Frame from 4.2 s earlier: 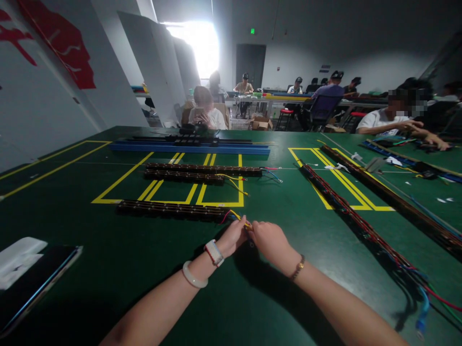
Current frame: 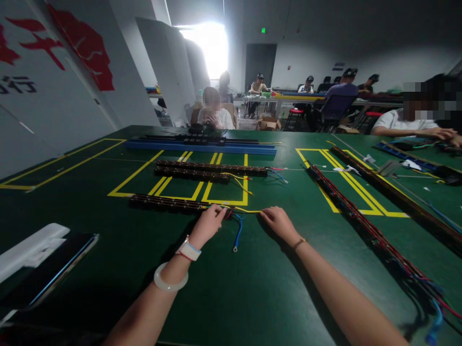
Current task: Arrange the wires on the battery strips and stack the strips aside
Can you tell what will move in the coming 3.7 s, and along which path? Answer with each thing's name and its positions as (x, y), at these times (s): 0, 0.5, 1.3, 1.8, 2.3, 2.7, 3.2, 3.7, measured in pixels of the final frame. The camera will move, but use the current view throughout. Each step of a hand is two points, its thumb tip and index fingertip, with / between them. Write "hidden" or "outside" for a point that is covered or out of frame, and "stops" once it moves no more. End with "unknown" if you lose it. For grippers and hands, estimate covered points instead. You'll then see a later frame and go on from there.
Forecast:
left hand: (226, 210)/(224, 216) (239, 208)/(240, 211) (245, 222)/(242, 227) (248, 219)/(252, 221) (247, 216)/(249, 222) (248, 217)/(250, 223) (245, 219)/(248, 223) (247, 219)/(252, 221)
right hand: (261, 214)/(261, 215) (261, 214)/(260, 215) (254, 227)/(257, 225) (259, 220)/(256, 222) (248, 228)/(249, 229) (254, 230)/(260, 240) (263, 212)/(267, 216) (258, 221)/(257, 216)

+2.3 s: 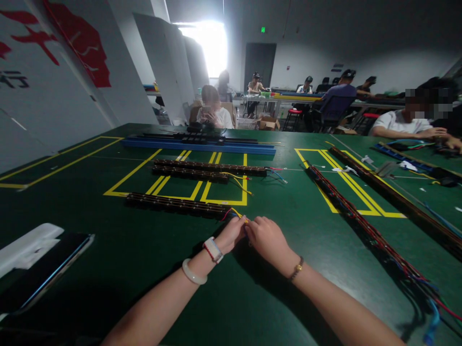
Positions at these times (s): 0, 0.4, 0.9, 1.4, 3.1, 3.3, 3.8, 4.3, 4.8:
right hand: (248, 228)/(249, 229) (254, 230)/(260, 240) (262, 212)/(267, 216) (257, 221)/(256, 216) (213, 211)/(208, 199) (239, 203)/(234, 193) (259, 214)/(257, 214) stops

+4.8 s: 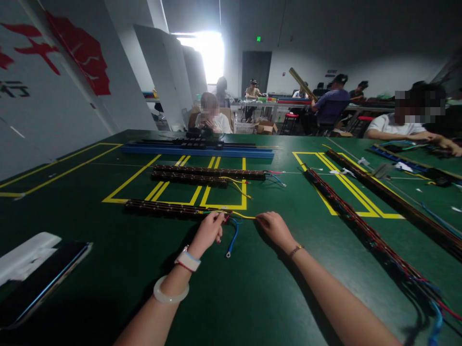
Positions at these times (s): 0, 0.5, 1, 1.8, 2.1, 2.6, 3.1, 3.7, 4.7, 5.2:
left hand: (225, 213)/(225, 223) (232, 215)/(234, 216) (243, 233)/(238, 228) (245, 227)/(246, 229) (244, 224)/(249, 227) (244, 224)/(245, 232) (243, 223)/(245, 234) (243, 224)/(250, 229) (242, 223)/(247, 222) unknown
right hand: (259, 221)/(257, 220) (258, 220)/(256, 219) (248, 233)/(252, 219) (258, 224)/(252, 221) (250, 241)/(244, 232) (244, 246)/(250, 245) (262, 220)/(267, 224) (248, 238)/(241, 230) (214, 207)/(214, 208) (210, 220)/(207, 216)

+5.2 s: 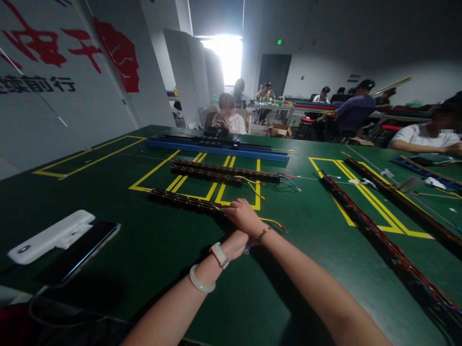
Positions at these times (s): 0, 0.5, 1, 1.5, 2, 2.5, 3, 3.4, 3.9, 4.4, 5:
dark battery strip with yellow and blue wires: (193, 203) (196, 205) (201, 205) (202, 202) (203, 201) (203, 202) (196, 201) (198, 192) (208, 179) stops
right hand: (225, 215)/(222, 211) (261, 213)/(258, 205) (272, 222)/(268, 220) (269, 224)/(266, 223) (270, 225)/(266, 223) (270, 222)/(266, 217) (234, 216)/(240, 212) (236, 196)/(242, 192) (238, 187)/(244, 183) (337, 209)/(351, 202) (374, 235)/(384, 241)

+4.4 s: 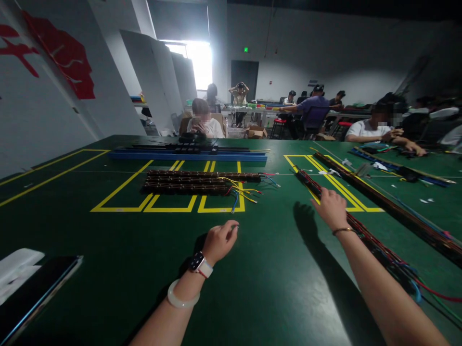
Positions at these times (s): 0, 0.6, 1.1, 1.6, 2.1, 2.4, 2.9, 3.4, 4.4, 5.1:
long battery strip with red wires: (346, 219) (348, 219) (348, 219) (274, 214) (206, 230) (213, 230) (202, 229) (152, 228) (154, 228) (160, 225)
left hand: (237, 230)/(239, 226) (237, 230)/(239, 226) (237, 231)/(240, 227) (242, 238)/(247, 232) (237, 230)/(239, 221) (244, 235)/(242, 225) (237, 227)/(238, 221) (221, 217)/(224, 217) (235, 226)/(236, 248) (240, 231)/(242, 232)
right hand: (312, 199)/(323, 191) (344, 217)/(352, 221) (352, 224)/(358, 221) (283, 221)/(285, 212) (244, 210)/(240, 200) (281, 235)/(283, 223) (273, 236)/(278, 231) (224, 229)/(226, 221) (246, 229)/(239, 219) (244, 238)/(241, 230)

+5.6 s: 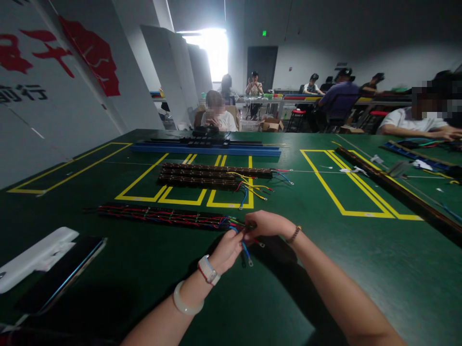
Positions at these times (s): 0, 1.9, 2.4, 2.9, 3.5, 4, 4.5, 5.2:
left hand: (249, 232)/(248, 231) (235, 234)/(240, 230) (242, 230)/(243, 237) (240, 237)/(230, 248) (237, 242)/(235, 248) (242, 237)/(243, 245) (241, 236)/(245, 240) (247, 237)/(249, 235)
right hand: (247, 237)/(247, 229) (212, 221)/(214, 221) (243, 210)/(244, 213) (254, 227)/(247, 220) (214, 233)/(211, 219) (253, 220)/(250, 212) (250, 237)/(251, 229) (247, 242)/(251, 235)

